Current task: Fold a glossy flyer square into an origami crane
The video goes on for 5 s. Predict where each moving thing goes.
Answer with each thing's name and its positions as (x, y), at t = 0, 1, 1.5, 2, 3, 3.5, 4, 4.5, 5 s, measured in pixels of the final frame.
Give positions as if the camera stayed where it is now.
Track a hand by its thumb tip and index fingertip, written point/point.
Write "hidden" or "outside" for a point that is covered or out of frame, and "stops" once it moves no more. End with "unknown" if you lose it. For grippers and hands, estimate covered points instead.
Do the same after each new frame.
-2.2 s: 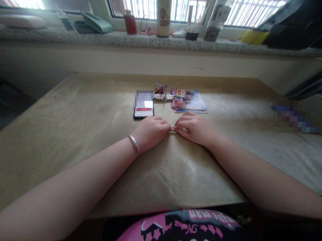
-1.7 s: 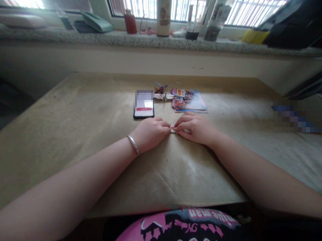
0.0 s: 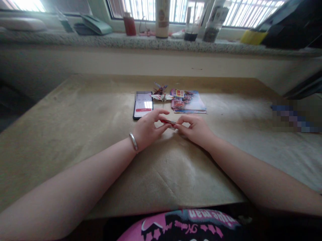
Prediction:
red and white folded flyer paper: (170, 123) (170, 123) (168, 125) (170, 119) (170, 128) (169, 133) stops
left hand: (170, 124)/(168, 114) (168, 123)/(167, 128) (169, 124)/(168, 127) (170, 126)/(170, 126) (172, 127)/(170, 129) (173, 131)/(172, 133) stops
right hand: (175, 125)/(178, 129) (171, 130)/(174, 133) (172, 131)/(175, 134) (172, 126)/(176, 130) (175, 124)/(174, 120) (175, 129)/(177, 125) (175, 132)/(179, 127) (176, 133)/(179, 128) (176, 131)/(176, 128)

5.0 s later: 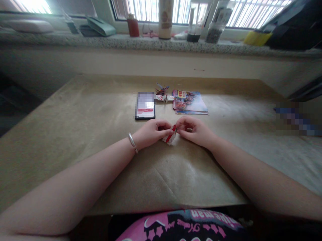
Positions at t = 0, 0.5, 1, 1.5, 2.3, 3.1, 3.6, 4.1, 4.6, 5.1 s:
red and white folded flyer paper: (170, 135) (170, 135) (170, 131) (170, 130) (169, 126) (167, 124) (167, 123) (167, 122) (167, 123) (170, 123)
left hand: (174, 133)/(172, 135) (174, 133)/(173, 134) (176, 132)/(173, 132) (177, 131)/(172, 131) (175, 126)/(170, 130) (173, 127)/(170, 128) (173, 126)/(171, 127) (174, 125)/(171, 126) (174, 125)/(170, 127) (174, 125)/(173, 118)
right hand: (177, 132)/(177, 130) (179, 132)/(178, 133) (178, 128)/(178, 131) (178, 129)/(178, 130) (176, 127)/(177, 130) (175, 129)/(177, 132) (170, 127)/(174, 128) stops

